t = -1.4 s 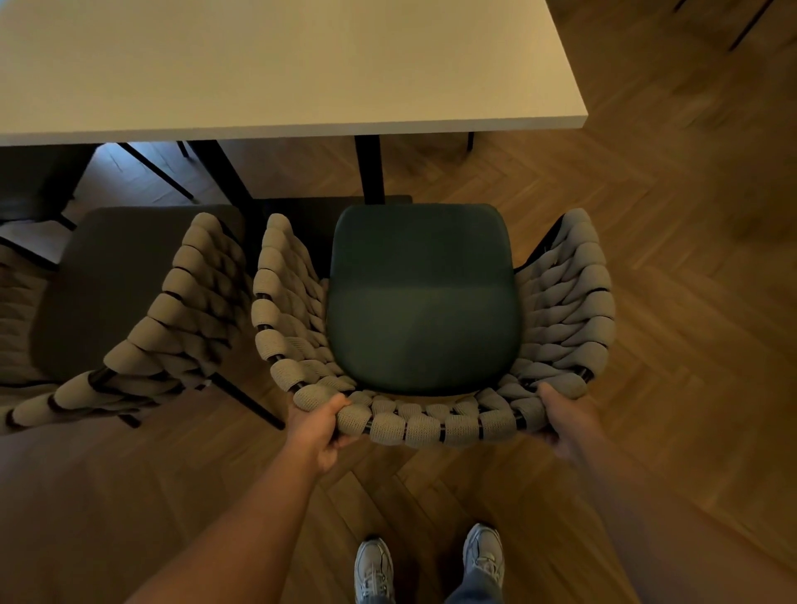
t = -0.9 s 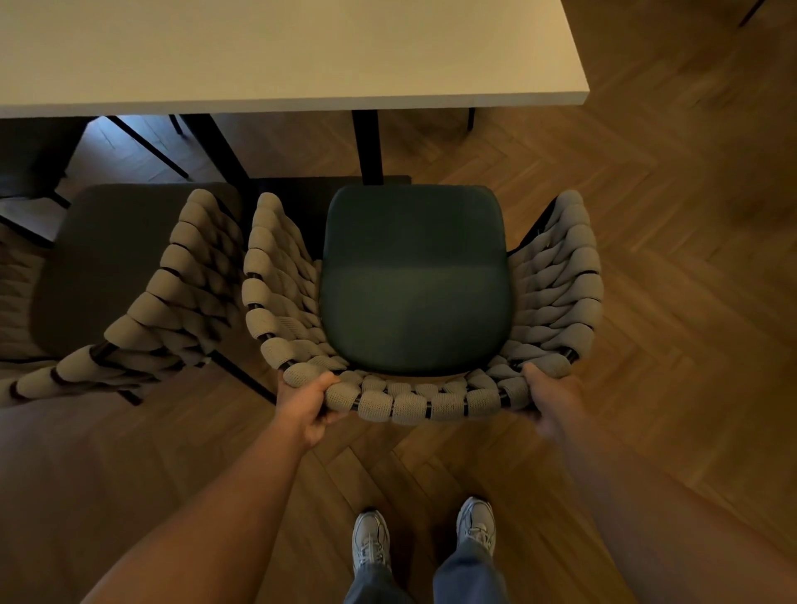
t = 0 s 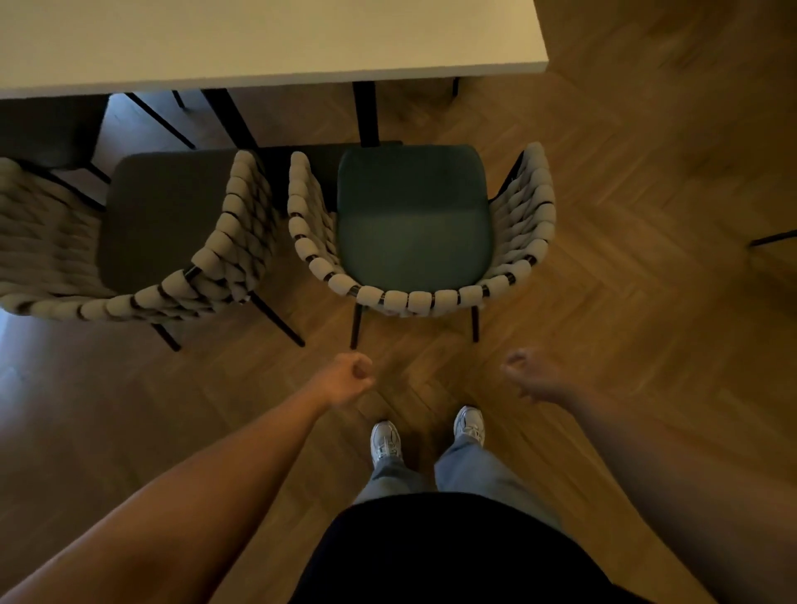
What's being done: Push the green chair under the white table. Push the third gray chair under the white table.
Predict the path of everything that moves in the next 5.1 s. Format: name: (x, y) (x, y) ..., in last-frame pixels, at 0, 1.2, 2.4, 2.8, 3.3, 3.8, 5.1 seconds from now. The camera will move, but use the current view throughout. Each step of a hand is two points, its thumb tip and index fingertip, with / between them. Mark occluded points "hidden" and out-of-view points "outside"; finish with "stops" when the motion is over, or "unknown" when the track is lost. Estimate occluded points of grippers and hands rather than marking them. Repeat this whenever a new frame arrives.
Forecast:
left hand: (373, 382)/(374, 366) (601, 363)/(603, 359) (660, 11)/(648, 19) outside outside outside outside
right hand: (501, 367)/(504, 363) (751, 441)/(740, 449) (777, 5)/(769, 18) outside outside outside outside

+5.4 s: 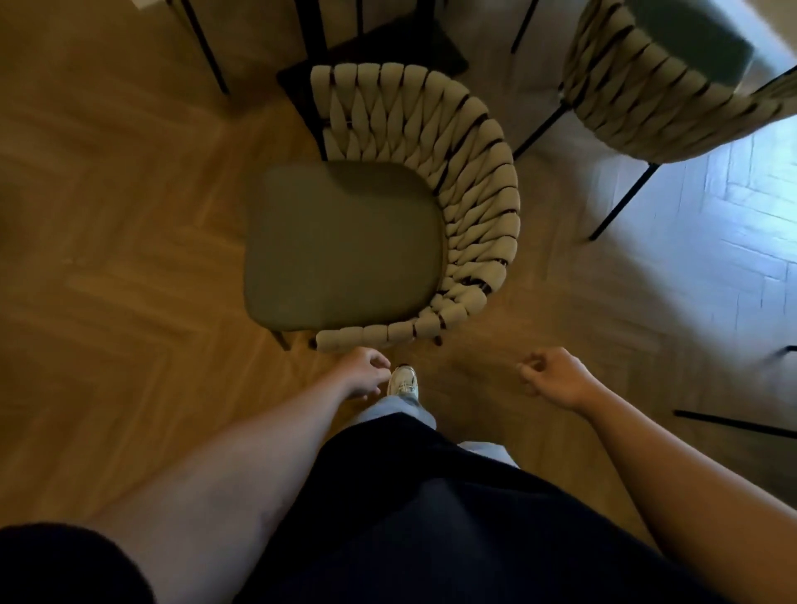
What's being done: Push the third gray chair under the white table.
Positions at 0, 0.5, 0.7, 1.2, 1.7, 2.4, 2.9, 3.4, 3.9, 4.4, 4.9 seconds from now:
gray-seat chair with woven back: (354, 242) (354, 242) (354, 242) (348, 242) (347, 240) (368, 237) (381, 229) (383, 229) (383, 232) (395, 221) (409, 216)
left hand: (388, 371)/(391, 364) (441, 345)/(441, 343) (472, 343)/(470, 345) (459, 288)/(452, 303) (464, 289)/(456, 299) (468, 305)/(456, 312) (444, 315)/(439, 322) (470, 299)/(463, 310) (480, 301)/(469, 310) (469, 306)/(455, 313) (438, 303)/(415, 307)
right hand: (515, 367)/(516, 366) (535, 286)/(534, 287) (546, 256)/(543, 257) (494, 200)/(497, 209) (492, 215)/(496, 208) (511, 237)/(513, 233) (509, 268)/(513, 262) (534, 217)/(541, 220) (527, 207)/(536, 198) (537, 221)/(546, 214) (531, 245)/(542, 244)

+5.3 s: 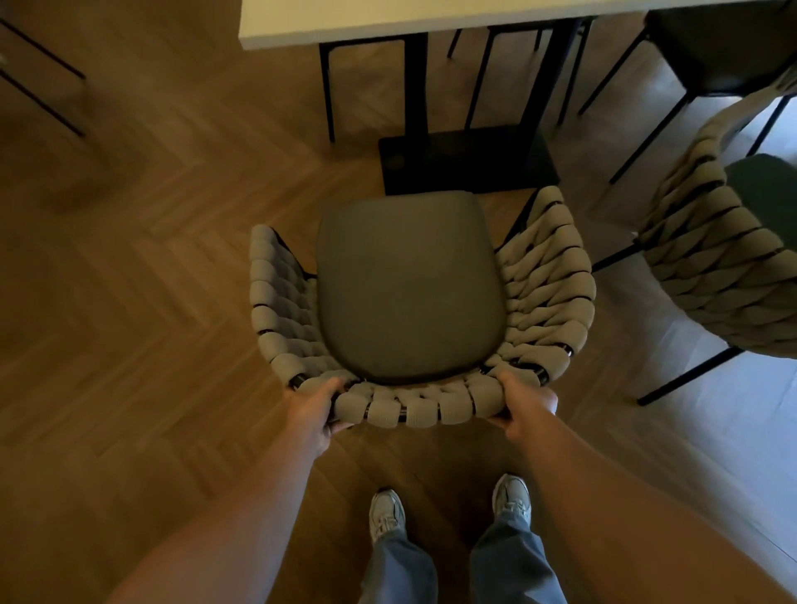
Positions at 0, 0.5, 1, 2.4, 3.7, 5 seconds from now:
gray-seat chair with woven back: (412, 294) (414, 288) (423, 256) (409, 222) (397, 198) (397, 167)
left hand: (346, 380)/(319, 377) (356, 385)/(341, 382) (369, 338)/(336, 328) (375, 297)/(347, 298) (362, 274)/(348, 275) (347, 232)/(302, 225)
right hand: (493, 367)/(513, 384) (495, 376)/(514, 380) (499, 333)/(518, 340) (464, 288)/(484, 285) (452, 261)/(468, 259) (463, 219)/(482, 227)

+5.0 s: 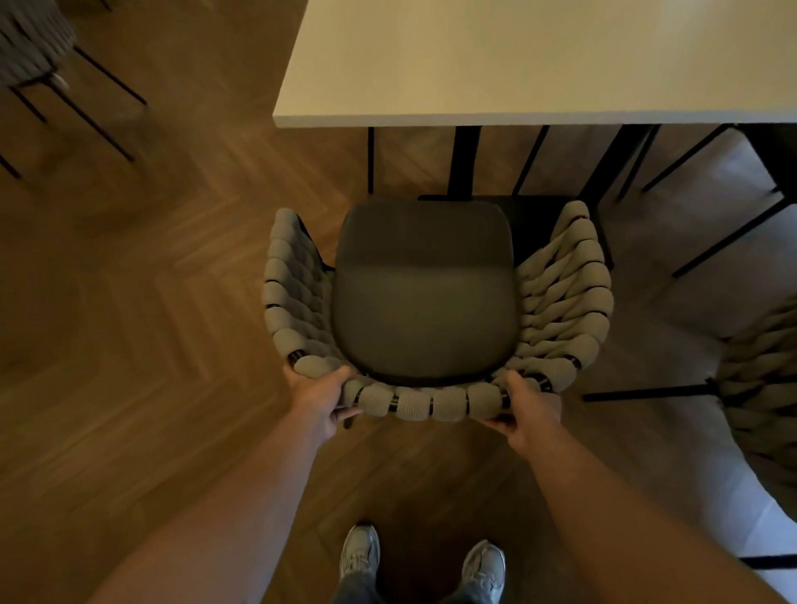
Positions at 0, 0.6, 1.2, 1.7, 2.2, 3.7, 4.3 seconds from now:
gray-seat chair with woven back: (426, 298) (426, 296) (427, 301) (426, 295) (425, 289) (426, 292) (423, 255)
left hand: (354, 374)/(303, 353) (351, 369)/(307, 346) (325, 355)/(291, 329) (325, 344)/(292, 318) (328, 343)/(291, 316) (324, 359)/(305, 351) outside/(319, 573)
right hand: (501, 379)/(523, 383) (496, 371)/(516, 376) (518, 372)/(536, 378) (514, 361)/(530, 363) (516, 358)/(531, 356) (510, 370)/(515, 387) outside

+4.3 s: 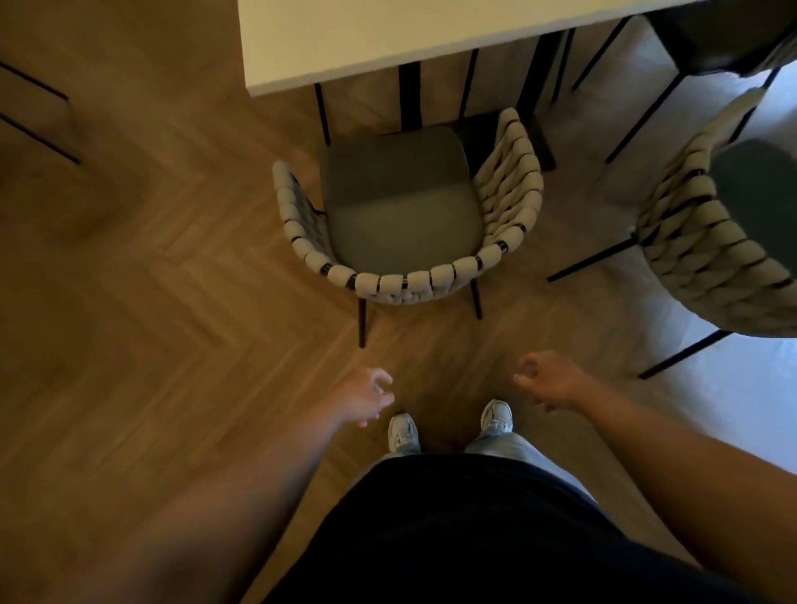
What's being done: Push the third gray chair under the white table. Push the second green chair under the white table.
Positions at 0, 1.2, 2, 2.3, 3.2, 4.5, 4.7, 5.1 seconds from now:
green-seat chair with woven back: (745, 222) (745, 222) (745, 222) (745, 222) (761, 230) (668, 192) (675, 192) (664, 197)
left hand: (392, 394)/(393, 384) (604, 461)/(601, 456) (712, 286)/(712, 287) (772, 243)/(762, 241) (722, 240)/(713, 215) (754, 257)/(698, 242) (725, 226)/(704, 219) (709, 238)/(670, 246)
right hand: (516, 377)/(518, 373) (735, 568)/(724, 567) outside outside outside outside outside outside

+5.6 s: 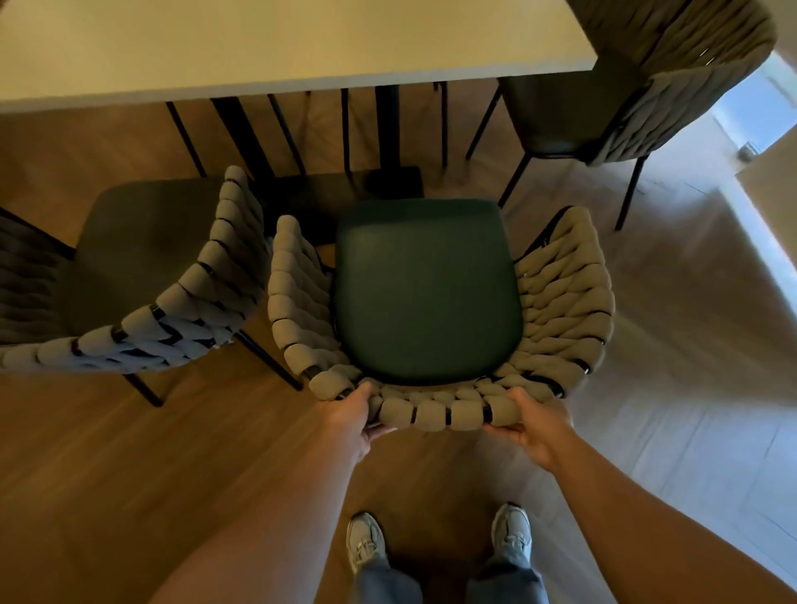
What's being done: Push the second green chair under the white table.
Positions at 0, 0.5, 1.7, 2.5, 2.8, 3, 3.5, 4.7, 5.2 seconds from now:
green-seat chair with woven back: (427, 296) (433, 291) (422, 238) (418, 235) (420, 237) (421, 238) (424, 236) (415, 240) (417, 241)
left hand: (371, 386)/(360, 391) (394, 387)/(370, 390) (391, 309)/(371, 310) (381, 307)/(365, 307) (375, 309)/(358, 307) (378, 310)/(358, 308) (386, 307)/(369, 305) (366, 306)/(328, 296) (366, 308)/(328, 296)
right hand: (507, 392)/(517, 387) (493, 381)/(499, 376) (478, 303)/(489, 303) (483, 298)/(497, 299) (481, 305)/(496, 306) (481, 305)/(498, 306) (491, 298)/(509, 298) (481, 301)/(489, 305) (485, 306)/(496, 305)

